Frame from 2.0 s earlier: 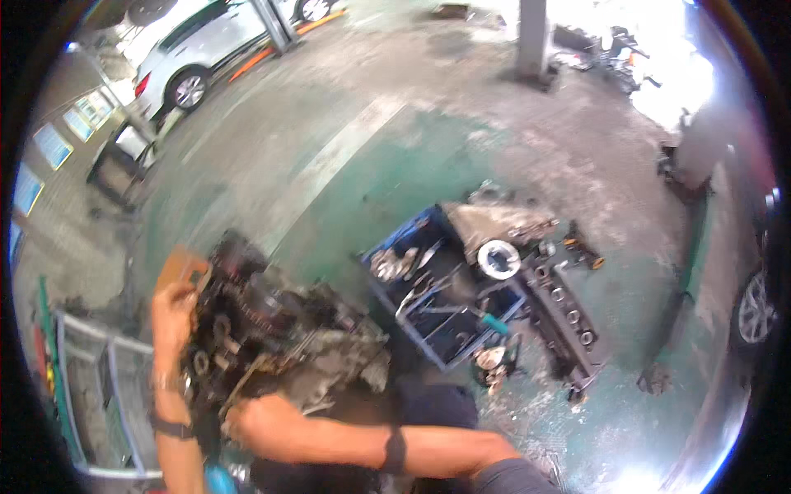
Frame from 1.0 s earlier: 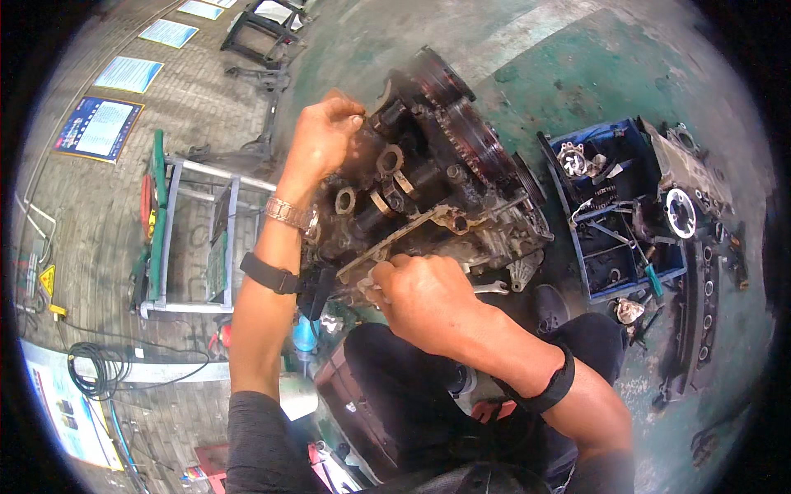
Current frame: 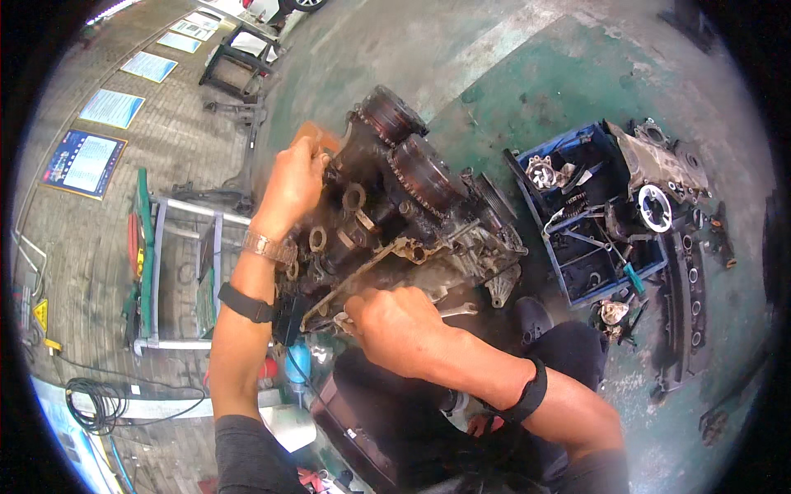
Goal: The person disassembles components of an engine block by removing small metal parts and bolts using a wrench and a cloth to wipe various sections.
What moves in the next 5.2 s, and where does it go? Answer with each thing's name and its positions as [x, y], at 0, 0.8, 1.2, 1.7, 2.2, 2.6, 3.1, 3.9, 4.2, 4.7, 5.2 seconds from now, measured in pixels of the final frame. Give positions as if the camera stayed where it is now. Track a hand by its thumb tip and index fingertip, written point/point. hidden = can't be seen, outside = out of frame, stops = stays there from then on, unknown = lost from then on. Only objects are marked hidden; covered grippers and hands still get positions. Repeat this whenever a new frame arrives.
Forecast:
silver open-end wrench: [452, 312] [446, 312] [444, 314] [439, 315] [435, 318] [418, 317] [417, 315] [424, 317] [425, 319] [421, 319] [417, 317]
left hand: [324, 154]/[315, 150] [323, 152]/[318, 163] [324, 155]/[316, 155] [325, 159]/[319, 155] [325, 150]/[309, 161] [307, 158]/[306, 153] [305, 157]/[298, 154] [316, 158]/[307, 161] [310, 162]/[302, 152] stops
right hand: [360, 327]/[369, 318] [353, 329]/[364, 319] [353, 330]/[365, 322] [357, 330]/[359, 324] [359, 333]/[358, 327] [357, 340]/[353, 333] [344, 329]/[351, 321] [340, 340]/[353, 331] [336, 343]/[348, 333] [332, 342]/[347, 334] [348, 333]/[353, 327]

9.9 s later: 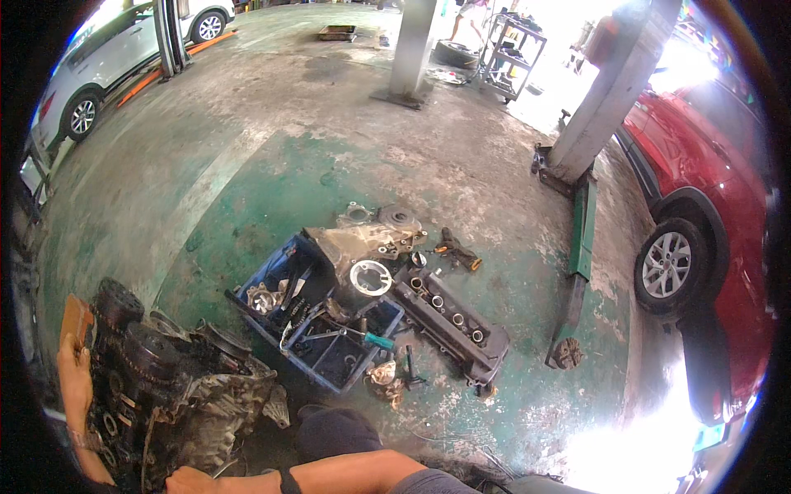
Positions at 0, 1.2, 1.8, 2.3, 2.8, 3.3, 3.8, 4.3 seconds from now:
left hand: [78, 348]/[69, 333] [77, 352]/[69, 341] [81, 345]/[79, 349] stops

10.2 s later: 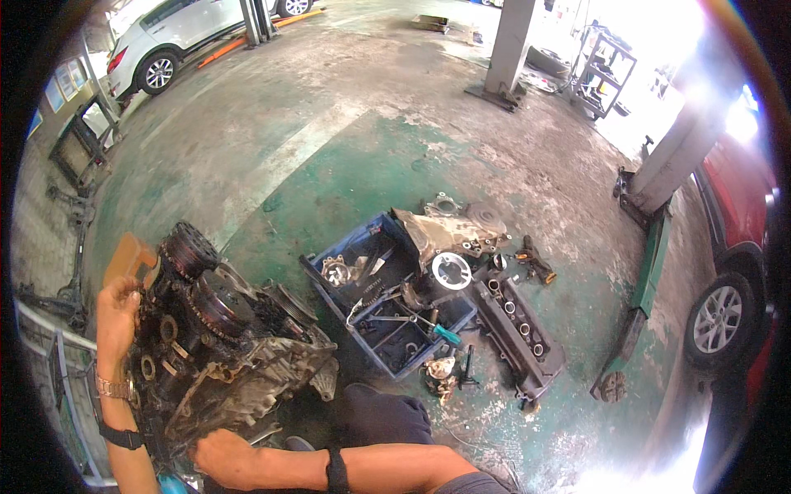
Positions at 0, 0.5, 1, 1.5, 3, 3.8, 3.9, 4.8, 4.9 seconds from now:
left hand: [134, 290]/[136, 283] [134, 285]/[133, 291] [136, 285]/[135, 292] [133, 281]/[137, 287] [117, 328]/[115, 324] [125, 328]/[124, 328] [127, 329]/[126, 328] [110, 320]/[111, 323] [111, 319]/[112, 323]

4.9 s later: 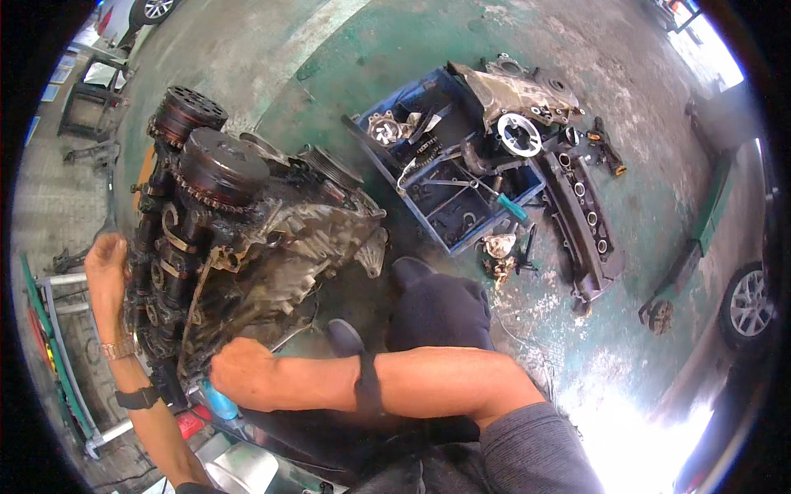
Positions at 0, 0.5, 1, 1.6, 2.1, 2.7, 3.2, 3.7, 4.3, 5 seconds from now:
left hand: [121, 239]/[123, 243] [118, 236]/[121, 243] [117, 237]/[119, 251] [116, 240]/[119, 243] [116, 242]/[117, 239] [116, 244]/[116, 239] [118, 244]/[118, 235] [117, 241]/[117, 237] [119, 248]/[118, 242] [119, 258]/[119, 257]

